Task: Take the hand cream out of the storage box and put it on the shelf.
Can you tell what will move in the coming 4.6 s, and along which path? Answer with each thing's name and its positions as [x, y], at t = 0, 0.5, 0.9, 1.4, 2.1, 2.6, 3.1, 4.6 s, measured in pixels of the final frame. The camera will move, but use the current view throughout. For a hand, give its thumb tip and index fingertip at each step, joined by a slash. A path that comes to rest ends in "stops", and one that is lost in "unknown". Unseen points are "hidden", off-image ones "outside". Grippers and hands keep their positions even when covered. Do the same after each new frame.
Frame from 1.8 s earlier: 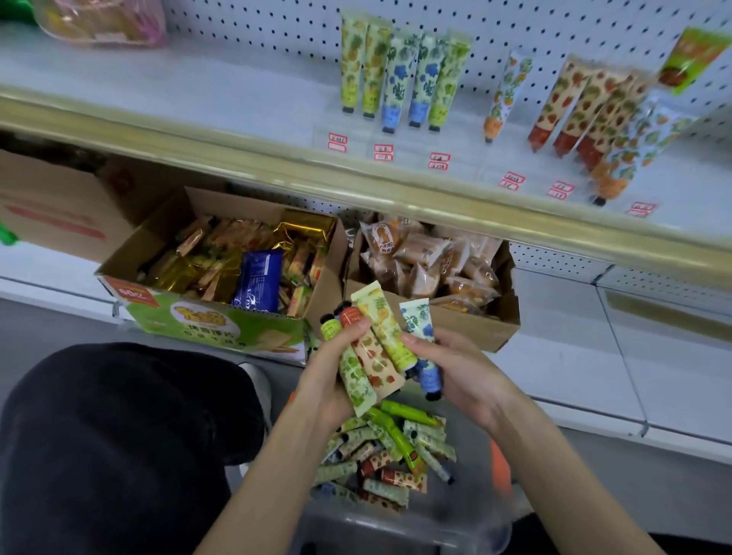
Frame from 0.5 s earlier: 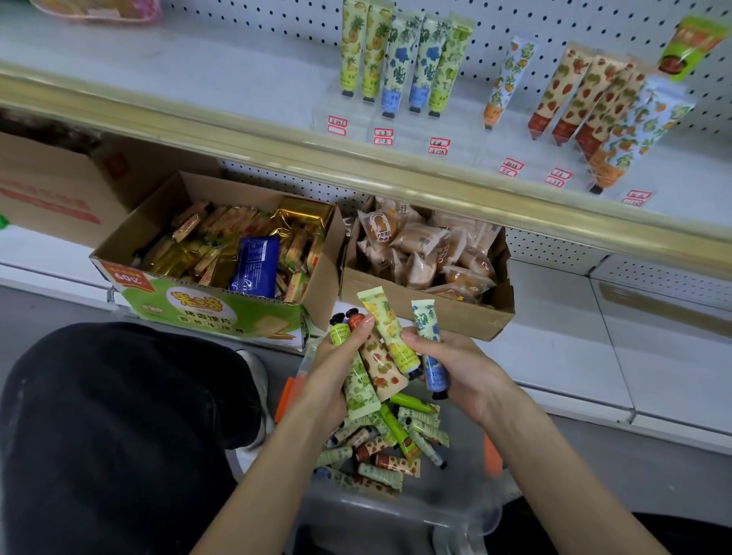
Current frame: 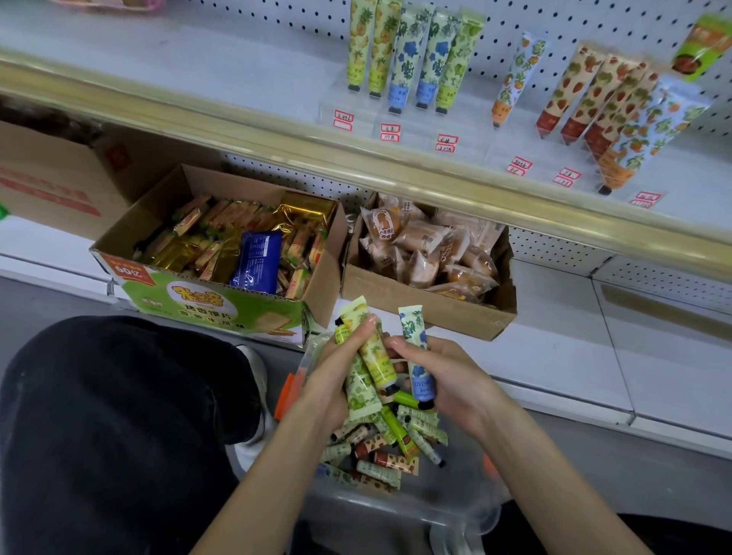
blue floral hand cream tube: [417, 355] [426, 308] [460, 196] [467, 69] [439, 44] [430, 65] [431, 65] [416, 39]
yellow pineapple hand cream tube: [371, 344] [362, 309] [368, 194] [354, 51] [343, 74] [345, 72] [341, 65] [363, 32]
light green patterned hand cream tube: hidden [378, 296] [393, 183] hidden hidden hidden hidden hidden
light green patterned hand cream tube: [357, 375] [345, 338] [345, 232] [333, 84] [320, 95] [321, 95] [320, 90] [302, 108]
left hand: [385, 318]/[376, 328] [385, 288]/[387, 287] [397, 163]/[405, 166] [382, 15]/[385, 18] [358, 24]/[370, 35] [352, 18]/[369, 34] [353, 17]/[369, 32] [329, 37]/[346, 50]
right hand: [389, 340]/[379, 344] [421, 289]/[401, 294] [460, 173]/[473, 161] [481, 15]/[489, 20] [458, 7]/[467, 13] [444, 28]/[454, 34] [442, 34]/[456, 34] [348, 33]/[349, 51]

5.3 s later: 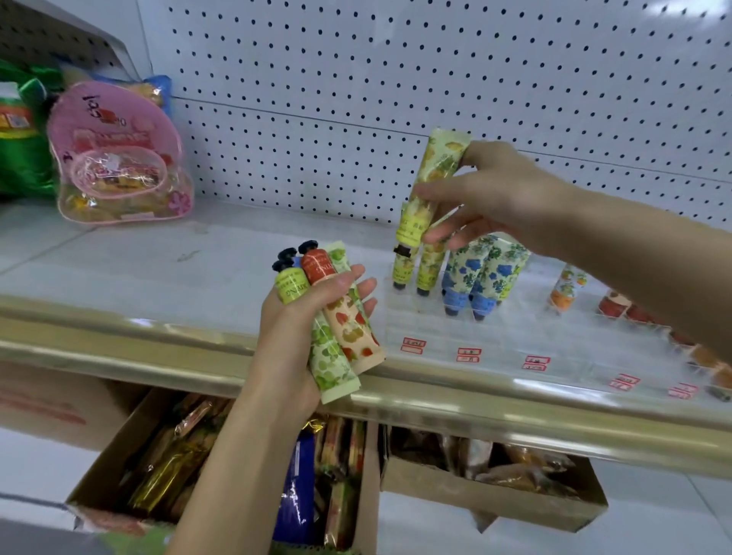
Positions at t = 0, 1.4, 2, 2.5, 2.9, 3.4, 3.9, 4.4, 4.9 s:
yellow pineapple hand cream tube: [430, 190] [409, 256] [407, 254] [408, 253] [407, 252] [408, 250] [413, 255] stops
strawberry hand cream tube: [342, 309] [361, 319] [363, 319] [362, 319] [366, 319] [377, 322] [433, 336] [537, 327] outside
light green patterned hand cream tube: [347, 278] [368, 296] [369, 298] [368, 298] [372, 298] [381, 298] [414, 287] [502, 336] [560, 320]
blue floral hand cream tube: [296, 260] [320, 273] [322, 273] [321, 273] [326, 273] [336, 274] [394, 275] [454, 276] [515, 276]
light green patterned hand cream tube: [317, 335] [338, 346] [339, 346] [339, 346] [343, 345] [350, 345] [398, 360] [477, 357] [535, 352]
left hand: [352, 276]/[354, 261] [372, 292]/[366, 273] [376, 292]/[367, 274] [374, 292]/[368, 275] [378, 294]/[376, 276] [390, 297]/[385, 280] [436, 301]/[429, 285] [515, 287]/[489, 274] [587, 308]/[568, 284]
right hand: [412, 190]/[418, 185] [409, 245]/[422, 226] [402, 238]/[415, 223] [406, 229]/[416, 217] [402, 228]/[416, 218] [409, 213]/[422, 213] [440, 336]/[445, 349] [549, 327]/[535, 336] outside

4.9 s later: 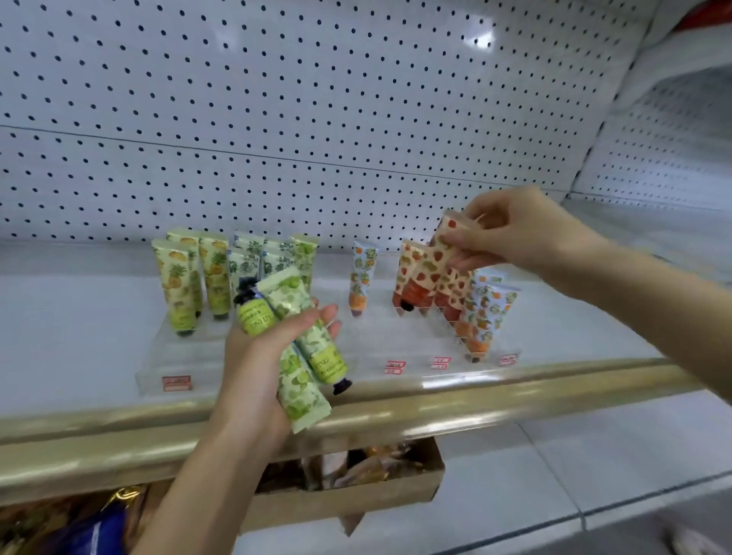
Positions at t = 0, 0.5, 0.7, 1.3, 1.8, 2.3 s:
strawberry hand cream tube: [436, 261] [445, 273] [436, 282] [439, 287] [439, 287] [429, 279]
light green patterned hand cream tube: [304, 327] [347, 336] [345, 338] [350, 348] [363, 357] [329, 404]
blue floral hand cream tube: [254, 293] [307, 305] [307, 305] [311, 313] [325, 317] [294, 347]
light green patterned hand cream tube: [282, 364] [313, 369] [312, 369] [316, 376] [327, 382] [288, 428]
left hand: [320, 312]/[314, 290] [358, 330]/[355, 301] [356, 331]/[353, 303] [355, 339]/[349, 313] [383, 358]/[356, 314] [354, 405]/[336, 350]
right hand: [443, 237]/[448, 241] [436, 250]/[447, 234] [430, 261]/[441, 242] [434, 269]/[444, 256] [417, 243]/[425, 248] [321, 357]/[337, 360]

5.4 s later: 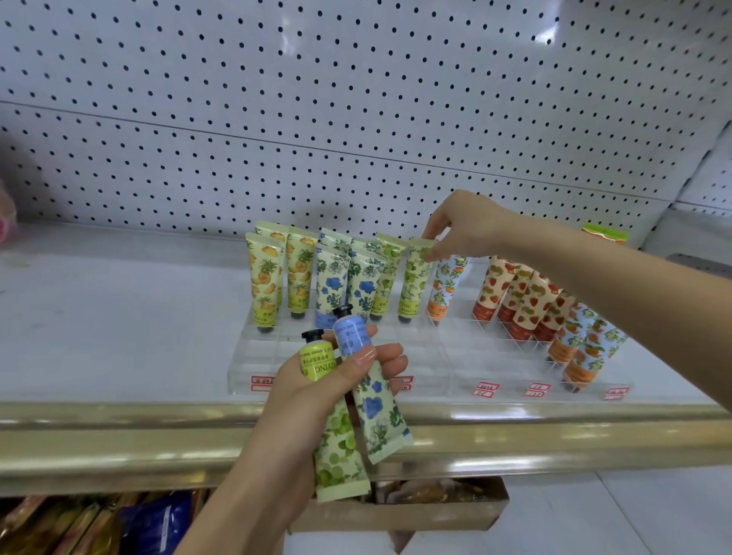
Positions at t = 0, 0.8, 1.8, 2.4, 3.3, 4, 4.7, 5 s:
blue floral hand cream tube: [372, 387] [393, 352] [357, 292] [329, 305] [331, 311] stops
light green patterned hand cream tube: [331, 419] [345, 408] [208, 460] [192, 476] [232, 453] [336, 448] [479, 403] [495, 369]
left hand: [375, 340]/[378, 329] [387, 345]/[384, 316] [252, 368]/[276, 372] [235, 372]/[218, 435] [266, 354]/[260, 408] [326, 368]/[336, 348] [454, 455]/[430, 401] [394, 409]/[373, 373]
right hand: [421, 252]/[422, 242] [421, 356]/[426, 362] [362, 258]/[377, 263] [329, 276]/[347, 274] [329, 286]/[341, 274] [368, 449]/[367, 475] [530, 392]/[534, 404] [512, 314]/[524, 327]

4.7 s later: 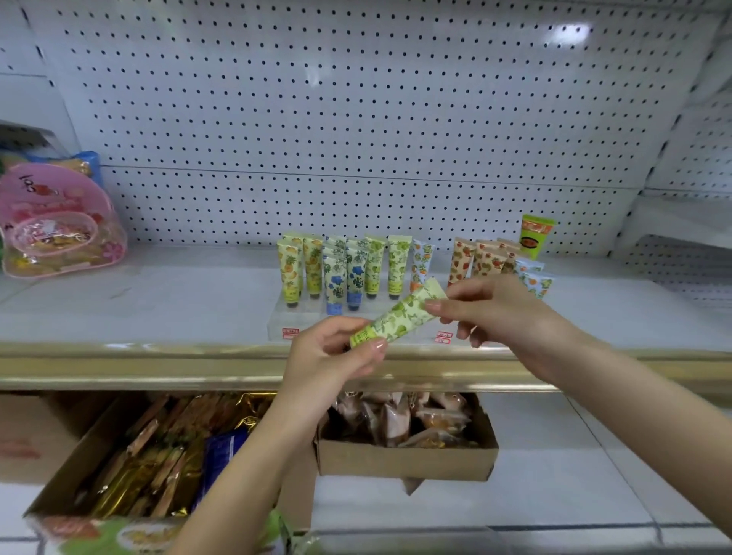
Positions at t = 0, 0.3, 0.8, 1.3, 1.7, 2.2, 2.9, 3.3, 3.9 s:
light green patterned hand cream tube: [398, 317] [408, 299] [385, 261] [375, 269] [379, 275] [377, 275] [378, 276] [378, 276] hidden
left hand: [384, 344]/[376, 321] [355, 324]/[348, 311] [305, 341]/[280, 306] [304, 343]/[280, 316] [304, 343]/[281, 315] [305, 345]/[279, 316] [331, 343]/[303, 288] [391, 507]/[367, 435] outside
right hand: [421, 307]/[430, 317] [415, 267]/[428, 277] [393, 236]/[399, 245] [380, 245]/[389, 256] [385, 256]/[394, 262] [383, 262]/[389, 255] [397, 304]/[407, 277] [418, 472]/[421, 391] outside

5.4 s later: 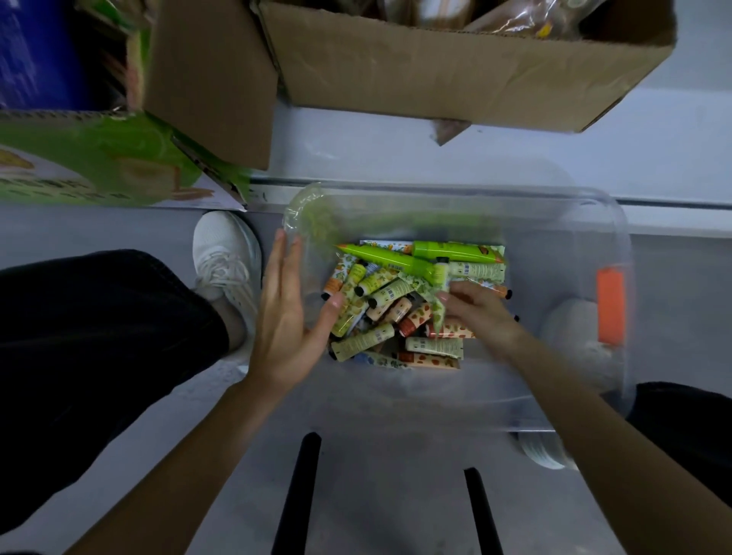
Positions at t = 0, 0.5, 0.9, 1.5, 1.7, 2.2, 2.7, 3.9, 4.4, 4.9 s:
light green patterned hand cream tube: [438, 295] [370, 322] [368, 302] [359, 267] [373, 292] [366, 314] [373, 290] [363, 275] [366, 273] hidden
light green patterned hand cream tube: hidden hidden hidden [425, 290] [425, 290] [420, 302] [401, 312] [369, 316] [368, 319] [367, 330]
large bright green hand cream tube: [436, 290] [436, 290] [436, 290] [436, 290] [436, 290] [436, 290] [436, 290] [443, 305] [451, 307] [383, 321]
left hand: [336, 285]/[295, 233] [329, 288]/[328, 257] [331, 309]/[330, 325] [359, 278]/[362, 273] [377, 296]/[376, 285] [367, 295]/[382, 302] [381, 276]/[414, 288] [384, 302]/[392, 295] [384, 290]/[393, 297] [386, 273]/[401, 277]
right hand: [438, 295]/[437, 293] [358, 291]/[346, 308] [381, 296]/[382, 295] [450, 296]/[453, 291] [435, 304]/[442, 295] [418, 313]/[429, 318] [406, 324]/[414, 321] [437, 306]/[447, 298] [452, 320]/[454, 316] [391, 341]/[385, 320]

